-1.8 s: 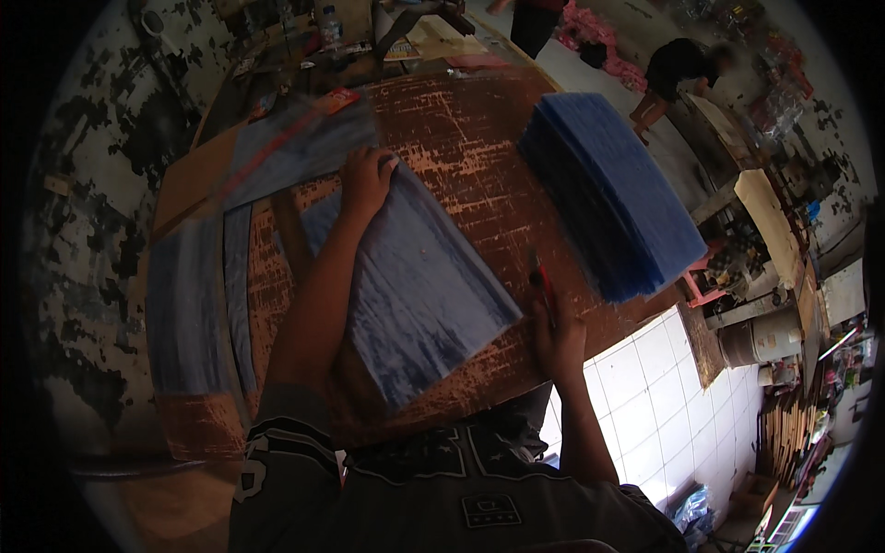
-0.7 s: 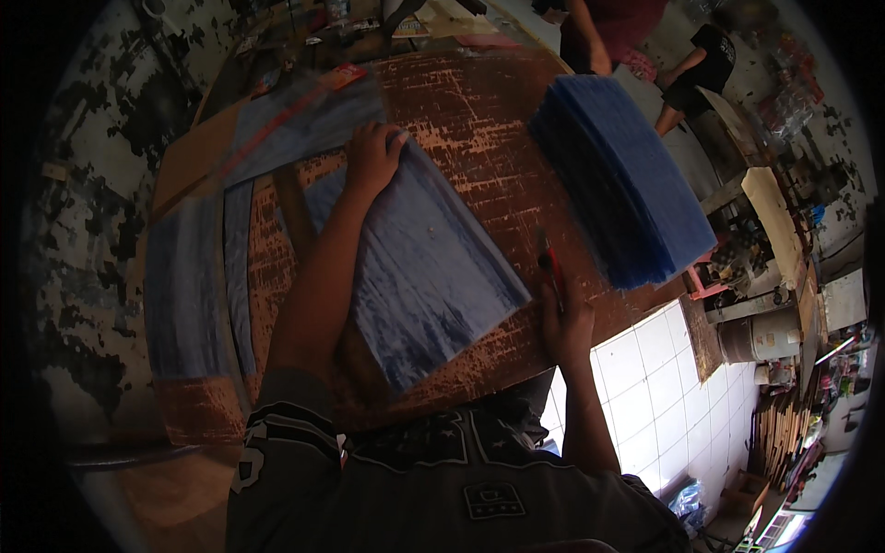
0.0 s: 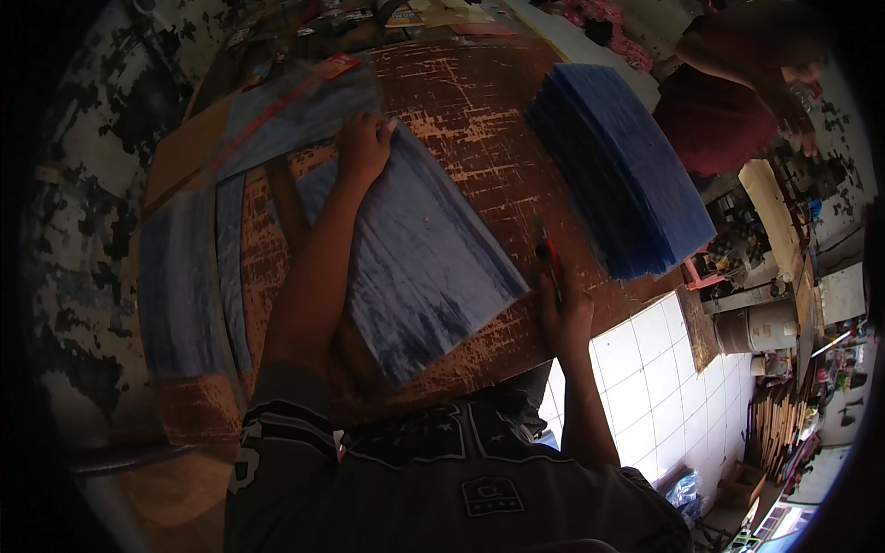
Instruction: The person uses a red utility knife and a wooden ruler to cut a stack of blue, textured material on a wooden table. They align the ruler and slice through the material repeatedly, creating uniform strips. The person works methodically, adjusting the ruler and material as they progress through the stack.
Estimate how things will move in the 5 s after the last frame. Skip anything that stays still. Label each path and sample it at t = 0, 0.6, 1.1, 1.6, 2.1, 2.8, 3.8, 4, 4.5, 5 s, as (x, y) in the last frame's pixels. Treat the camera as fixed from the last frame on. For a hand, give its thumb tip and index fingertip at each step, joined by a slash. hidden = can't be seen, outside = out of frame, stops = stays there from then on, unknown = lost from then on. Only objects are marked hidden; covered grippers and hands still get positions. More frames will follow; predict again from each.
red utility knife: (549, 260) (548, 258) (536, 230) (544, 229) stops
right hand: (546, 280)/(558, 254) (542, 279)/(558, 249) (537, 254)/(551, 219) (542, 254)/(562, 220) stops

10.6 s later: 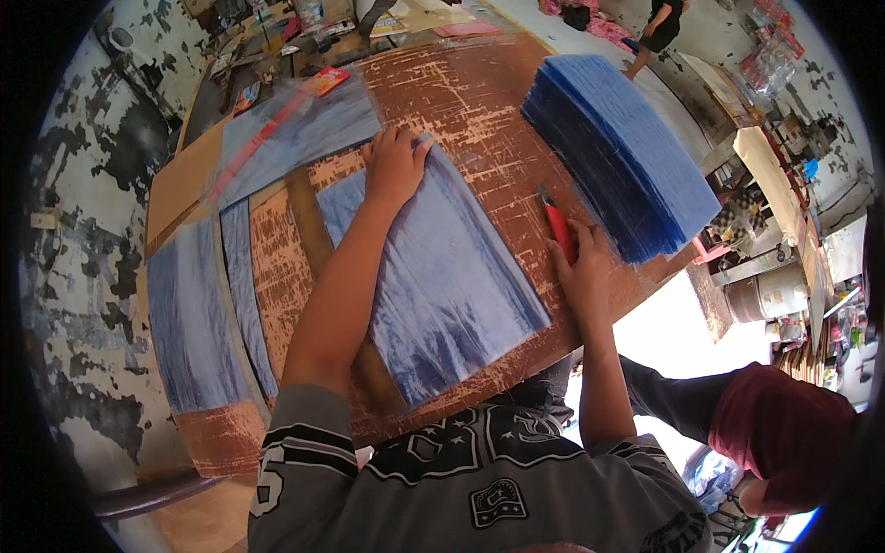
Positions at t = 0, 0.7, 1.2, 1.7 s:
left hand: (428, 141)/(415, 136) (410, 144)/(398, 140) (406, 143)/(400, 137) (395, 146)/(398, 136)

